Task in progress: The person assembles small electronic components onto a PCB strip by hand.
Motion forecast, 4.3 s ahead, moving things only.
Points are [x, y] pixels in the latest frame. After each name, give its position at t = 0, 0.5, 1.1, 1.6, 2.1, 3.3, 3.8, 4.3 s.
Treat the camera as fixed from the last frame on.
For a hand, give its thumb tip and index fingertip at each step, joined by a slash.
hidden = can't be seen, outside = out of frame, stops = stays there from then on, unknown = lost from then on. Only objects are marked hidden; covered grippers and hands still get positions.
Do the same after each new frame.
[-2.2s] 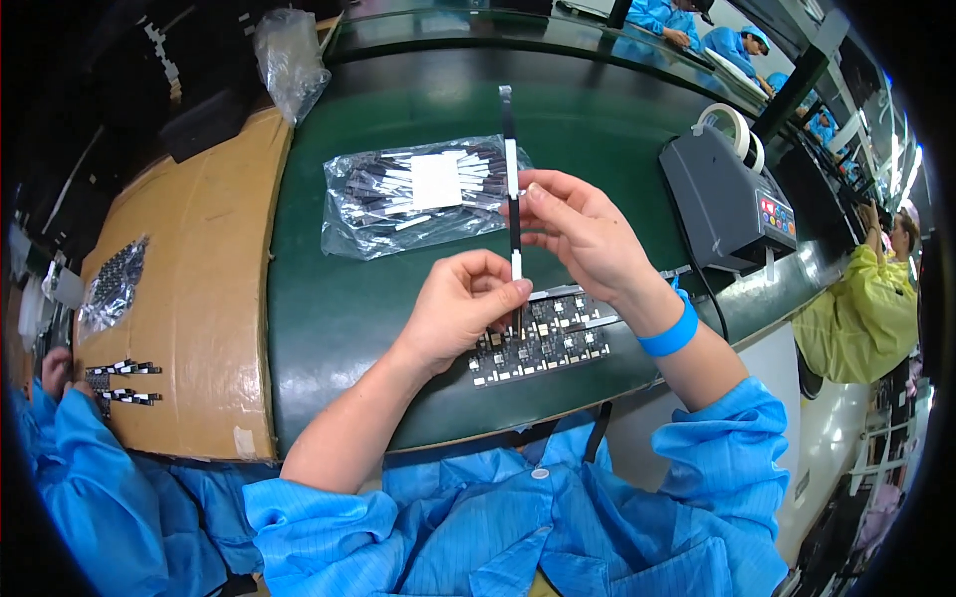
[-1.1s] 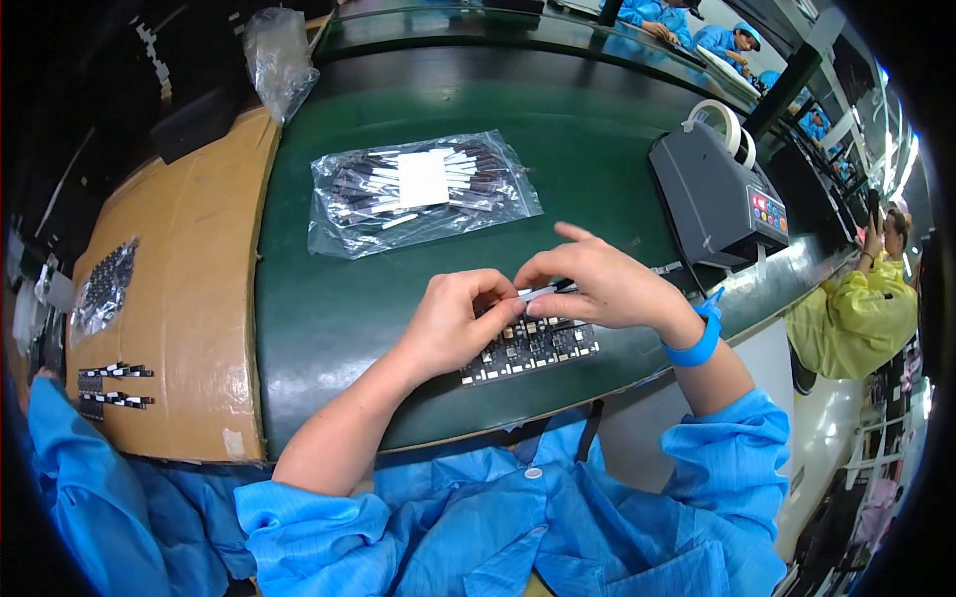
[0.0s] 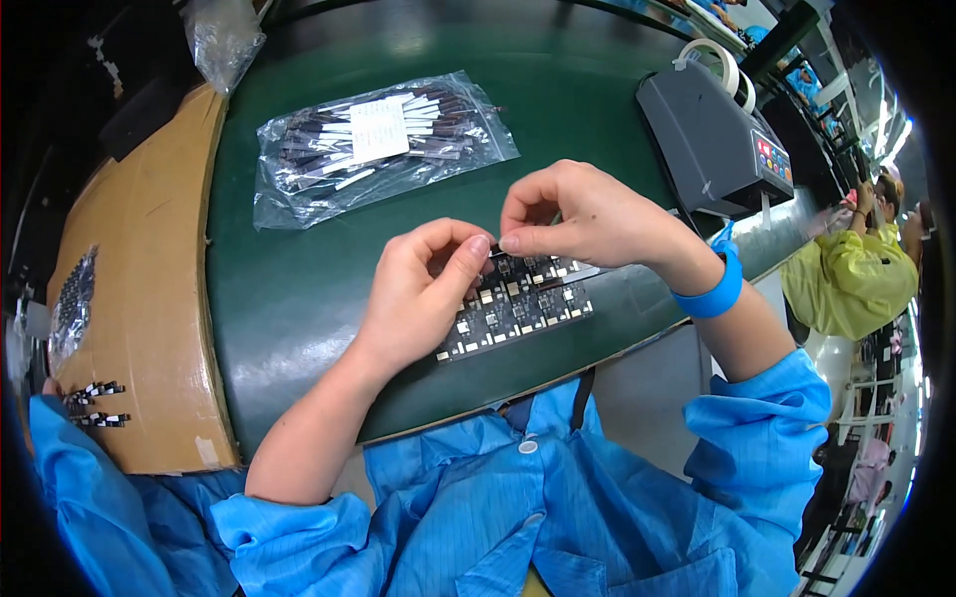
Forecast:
black flex cable with white labels: [575, 239] [588, 253] [562, 254] [557, 258] [555, 259] [553, 264] [557, 260] [563, 257]
left hand: [488, 243]/[490, 255] [511, 374]/[499, 323] [506, 375]/[499, 325] stops
right hand: [507, 246]/[521, 240] [532, 298]/[547, 294] [524, 294]/[540, 292] [521, 293]/[542, 286] [520, 292]/[539, 287] [519, 296]/[537, 293] [521, 290]/[542, 287] [523, 289]/[542, 287]

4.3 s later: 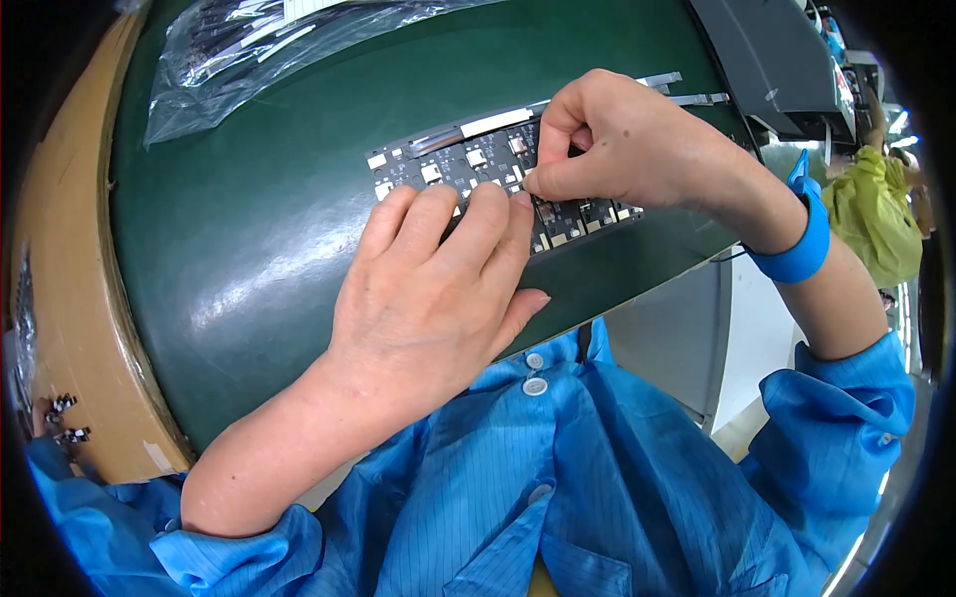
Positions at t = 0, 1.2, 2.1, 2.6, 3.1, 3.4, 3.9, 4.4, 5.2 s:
black flex cable with white labels: [627, 142] [683, 98] [683, 98] [683, 98] [683, 98] [683, 98] [683, 98] [683, 98] hidden
black flex cable with white labels: hidden outside outside [417, 39] [334, 64] [350, 79] [396, 81] [450, 116] [640, 116]
left hand: [512, 304]/[524, 210] [418, 68]/outside [424, 86]/[378, 52] [405, 50]/[458, 53] [325, 29]/[372, 64] [362, 40]/[397, 100] [448, 103]/[427, 170] [432, 61]/[464, 164] [468, 125]/[470, 151]
right hand: [544, 183]/[572, 181] outside unknown

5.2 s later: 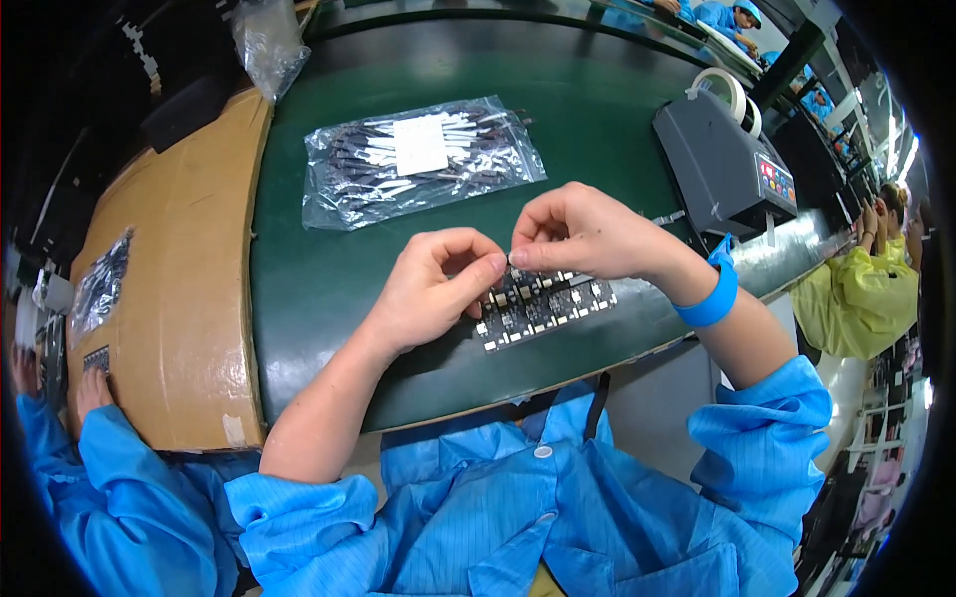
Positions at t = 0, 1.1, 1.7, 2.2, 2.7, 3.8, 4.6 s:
black flex cable with white labels: [586, 251] [570, 274] stops
left hand: [503, 259]/[503, 272] [525, 380]/[516, 321] stops
right hand: [516, 262]/[525, 258] [534, 299]/[549, 294] stops

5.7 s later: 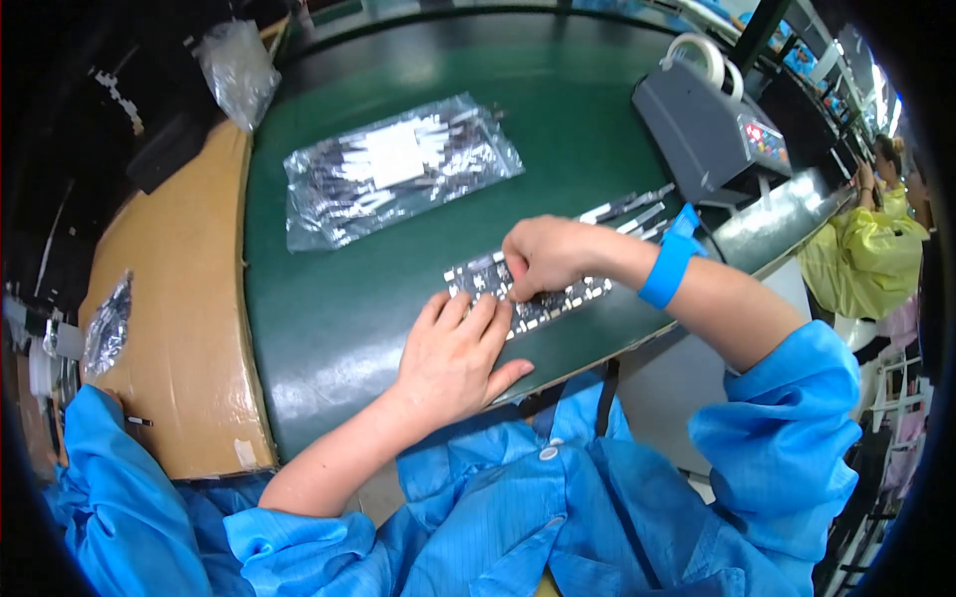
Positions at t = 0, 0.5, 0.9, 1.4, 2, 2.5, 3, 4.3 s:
black flex cable with white labels: hidden hidden [450, 138] [489, 127] [612, 80] [552, 158] [446, 228] [559, 250]
left hand: [523, 366]/[503, 306] [528, 320]/[501, 256] [516, 322]/[495, 234] [528, 328]/[513, 256] [528, 331]/[511, 257] [523, 289]/[494, 229] [434, 229]/[460, 234] [473, 253]/[490, 276]
right hand: [519, 300]/[533, 281] [505, 184]/[519, 171] [497, 109]/[518, 104] [544, 105]/[553, 90] [686, 69]/[695, 63] [667, 105]/[674, 88] [560, 209]/[567, 176] [553, 254]/[547, 227]

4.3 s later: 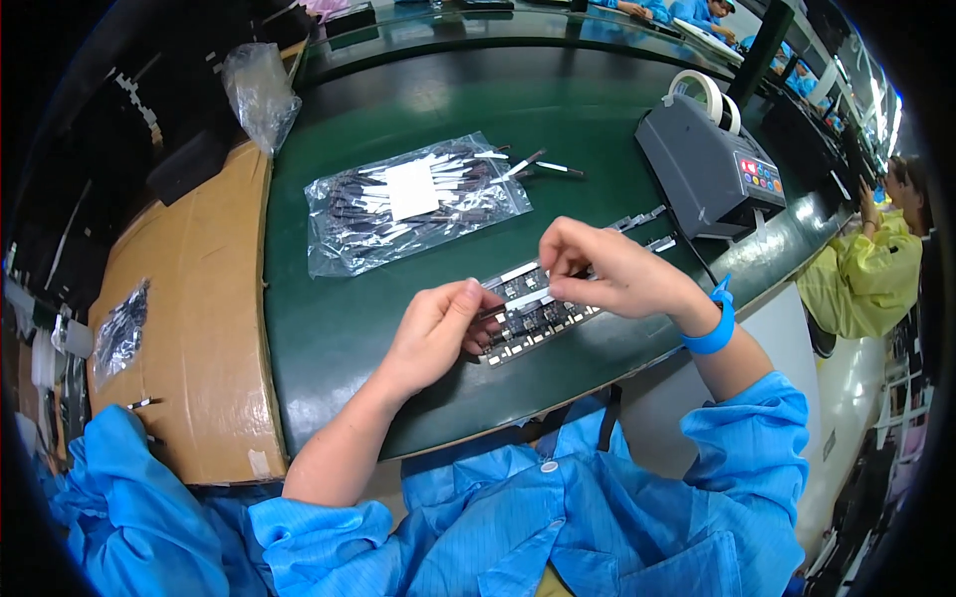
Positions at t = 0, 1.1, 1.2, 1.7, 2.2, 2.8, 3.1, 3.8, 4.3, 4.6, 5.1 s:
black flex cable with white labels: [562, 287] [574, 284] [574, 281] [558, 285] [555, 288] [545, 293] stops
left hand: [483, 288]/[498, 309] [498, 317]/[497, 325] [498, 317]/[495, 324] [485, 312]/[486, 315] [500, 377]/[487, 349] [499, 380]/[493, 342] [500, 379]/[492, 341] [494, 379]/[491, 340] stops
right hand: [556, 291]/[551, 266] [548, 295]/[548, 281] [526, 297]/[533, 289] [498, 304]/[509, 299] [508, 318]/[518, 310] [509, 320]/[521, 311] stops

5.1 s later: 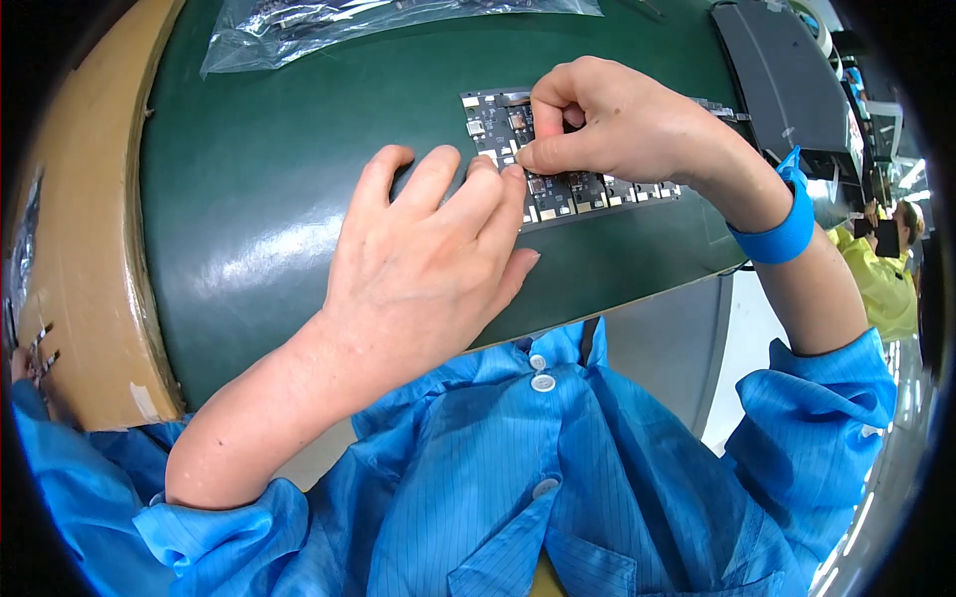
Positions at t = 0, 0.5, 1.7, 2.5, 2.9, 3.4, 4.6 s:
left hand: [496, 257]/[515, 179] [493, 253]/[514, 179] [498, 195]/[474, 171] [460, 165]/[454, 149] [453, 156]/[446, 143] [434, 141]/[438, 142] [364, 146]/[359, 136]
right hand: [533, 162]/[569, 153] [535, 166]/[558, 153] [586, 104]/[503, 80] [627, 87]/[517, 39] [596, 190]/[511, 45] [510, 279]/[475, 86] [525, 187]/[518, 118]

